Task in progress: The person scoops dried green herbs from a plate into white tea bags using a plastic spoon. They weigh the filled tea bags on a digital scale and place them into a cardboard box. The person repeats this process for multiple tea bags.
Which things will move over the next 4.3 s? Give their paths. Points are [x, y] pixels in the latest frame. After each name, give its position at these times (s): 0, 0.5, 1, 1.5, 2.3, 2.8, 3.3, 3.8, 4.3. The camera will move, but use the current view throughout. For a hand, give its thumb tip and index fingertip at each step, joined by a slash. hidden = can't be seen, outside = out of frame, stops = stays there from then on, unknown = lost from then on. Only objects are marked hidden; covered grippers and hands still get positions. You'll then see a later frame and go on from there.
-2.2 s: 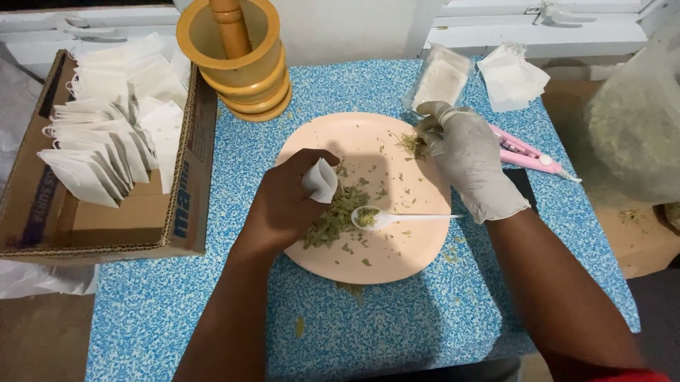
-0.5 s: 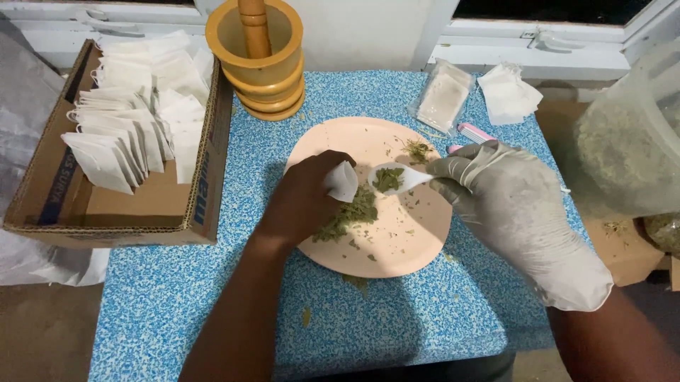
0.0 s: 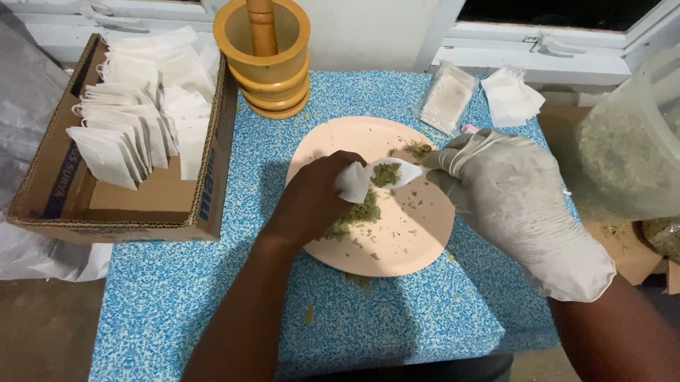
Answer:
white plastic spoon: [406, 173] [398, 175] [391, 172] [387, 171] [388, 167] [419, 194] [405, 223] [398, 223] [398, 223]
left hand: [350, 199]/[365, 167] [359, 206]/[364, 161] [369, 207]/[369, 162] [370, 206]/[367, 158] [367, 203]/[367, 155] [358, 192]/[358, 150] stops
right hand: [433, 177]/[432, 155] [425, 176]/[448, 164] [480, 145]/[465, 177] [473, 149]/[456, 178] [489, 151]/[471, 174] [442, 199]/[441, 198] [415, 207]/[411, 194] [376, 177]/[369, 162] [388, 170]/[381, 158]

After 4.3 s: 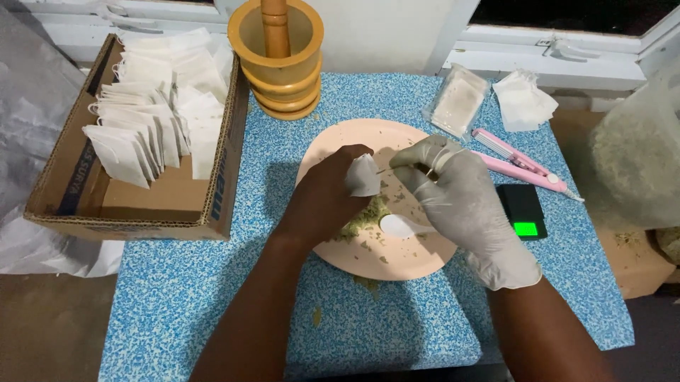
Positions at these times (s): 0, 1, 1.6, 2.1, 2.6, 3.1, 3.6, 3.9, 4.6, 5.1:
white plastic spoon: [410, 227] [410, 227] [399, 230] [370, 237] [375, 223] [400, 219] [401, 210] [391, 209] [383, 214] [382, 214]
white paper tea bag: [362, 176] [335, 158] [320, 149] [317, 149] [319, 149] [319, 150] [324, 152] stops
left hand: [368, 193]/[371, 149] [343, 173]/[339, 127] [334, 164]/[324, 118] [330, 160]/[320, 119] [330, 159]/[322, 120] [329, 163]/[322, 121] [335, 166]/[329, 122] stops
right hand: [399, 172]/[392, 161] [406, 213]/[403, 197] [423, 238]/[428, 234] [396, 247]/[393, 240] [391, 233]/[391, 223] [419, 232]/[414, 221] [431, 218]/[438, 207] [415, 221]/[411, 208] [399, 221]/[396, 213] [398, 215]/[392, 212]

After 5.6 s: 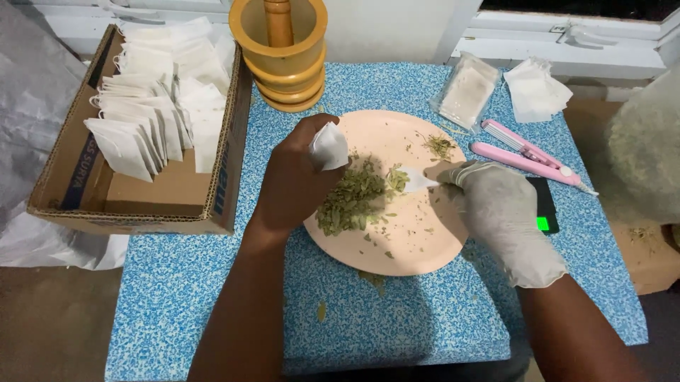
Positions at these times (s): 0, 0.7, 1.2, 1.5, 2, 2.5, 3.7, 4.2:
white plastic spoon: [420, 181] [412, 224] stops
right hand: [449, 193]/[442, 181] [437, 227]/[436, 218] [384, 192]/[383, 187] [381, 194]/[381, 187] [388, 190]/[385, 186] [396, 185]/[392, 180] [385, 189]/[385, 189] [392, 195]/[393, 193]

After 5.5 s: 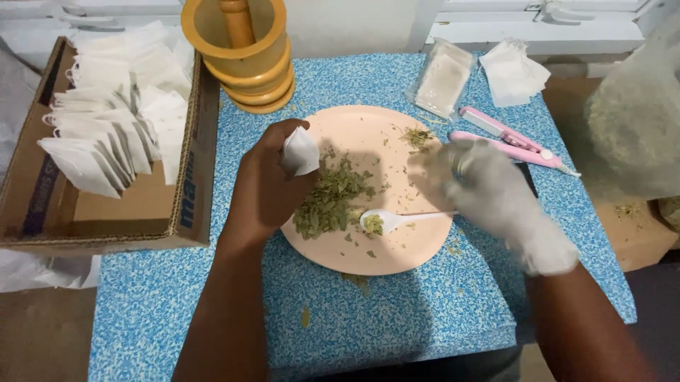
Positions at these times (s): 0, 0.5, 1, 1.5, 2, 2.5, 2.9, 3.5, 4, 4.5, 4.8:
white plastic spoon: [396, 220] [395, 219] [399, 168] [385, 179] [385, 182] [384, 151] [363, 174] [380, 171] [390, 159] [386, 161] [381, 160]
white paper tea bag: [301, 152] [300, 151] [300, 151] [302, 151] [301, 152] [300, 152] [300, 152] [306, 156] [328, 169] [336, 176] [335, 175]
left hand: [312, 169]/[305, 119] [308, 168]/[305, 120] [309, 167]/[305, 120] [310, 169]/[305, 121] [311, 166]/[306, 118] [309, 169]/[304, 119] [310, 167]/[304, 118] [313, 169]/[313, 121] [330, 188]/[337, 137] [337, 193]/[344, 141] [337, 191]/[346, 143]
right hand: [437, 171]/[431, 172] [420, 220]/[419, 215] [437, 172]/[433, 169] [405, 181]/[400, 175] [406, 186]/[405, 178] [407, 154]/[402, 144] [385, 176]/[377, 169] [392, 171]/[389, 161] [413, 161]/[409, 149] [421, 157]/[414, 153] [416, 155]/[407, 150]

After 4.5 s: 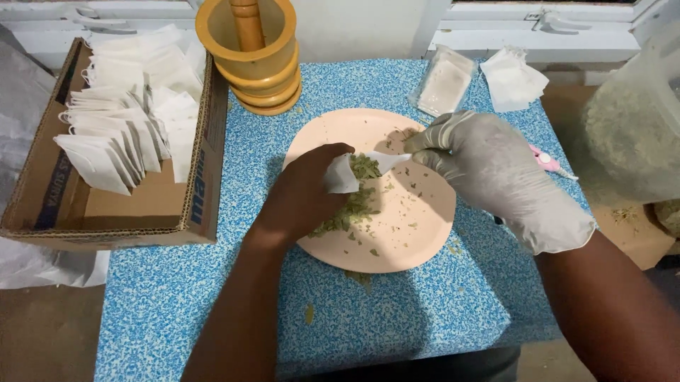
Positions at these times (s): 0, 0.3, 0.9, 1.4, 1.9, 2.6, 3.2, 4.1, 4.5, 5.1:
white plastic spoon: [390, 161] [385, 160] [375, 162] [371, 135] [373, 124] [369, 126] [356, 125] [366, 125] [404, 124] [371, 186]
white paper tea bag: [341, 175] [340, 174] [348, 178] [349, 161] [346, 152] [347, 148] [345, 150] [340, 150] [308, 131] [295, 128]
left hand: [342, 191]/[349, 142] [341, 190]/[351, 143] [362, 198]/[358, 149] [365, 199]/[348, 123] [344, 190]/[337, 110] [339, 177]/[339, 142] [341, 177]/[343, 151] [338, 164]/[336, 167] [310, 144]/[316, 127] [290, 133]/[298, 121]
right hand: [423, 157]/[416, 153] [419, 155]/[410, 150] [396, 129]/[418, 141] [459, 105]/[438, 127] [461, 94]/[434, 112] [450, 97]/[429, 121] [431, 100]/[416, 138] [431, 70]/[459, 122] [439, 120]/[436, 105] [396, 184]/[388, 176]

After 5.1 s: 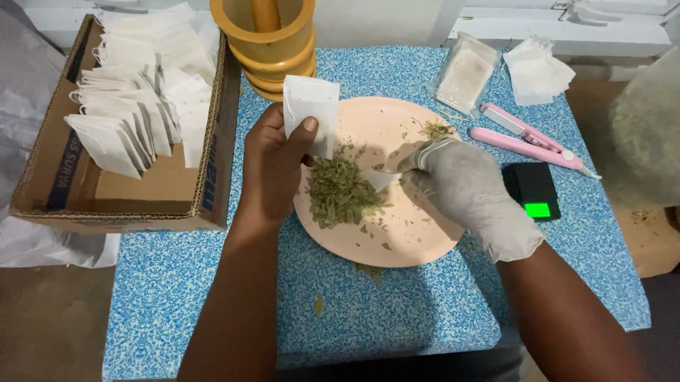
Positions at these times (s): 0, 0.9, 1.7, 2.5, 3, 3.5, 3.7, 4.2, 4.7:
white plastic spoon: [386, 178] [411, 163] [417, 137] [397, 126] [427, 94] [350, 182] [341, 203] [366, 220] [414, 222]
white paper tea bag: [311, 115] [332, 134] [363, 165] [367, 149] [327, 121] [295, 103] [294, 103] [298, 106] [305, 107]
left hand: [306, 120]/[314, 108] [321, 130]/[331, 134] [356, 156]/[335, 179] [372, 181]/[360, 126] [331, 138]/[335, 113] [297, 115]/[299, 96] [298, 114]/[298, 97] [300, 116]/[301, 97] [305, 117]/[307, 97]
right hand: [412, 177]/[403, 169] [432, 169]/[427, 157] [453, 139]/[431, 119] [511, 77]/[485, 121] [467, 98]/[460, 83] [370, 178]/[363, 177] [374, 211]/[369, 205] [392, 220]/[398, 223] [450, 231]/[442, 228]

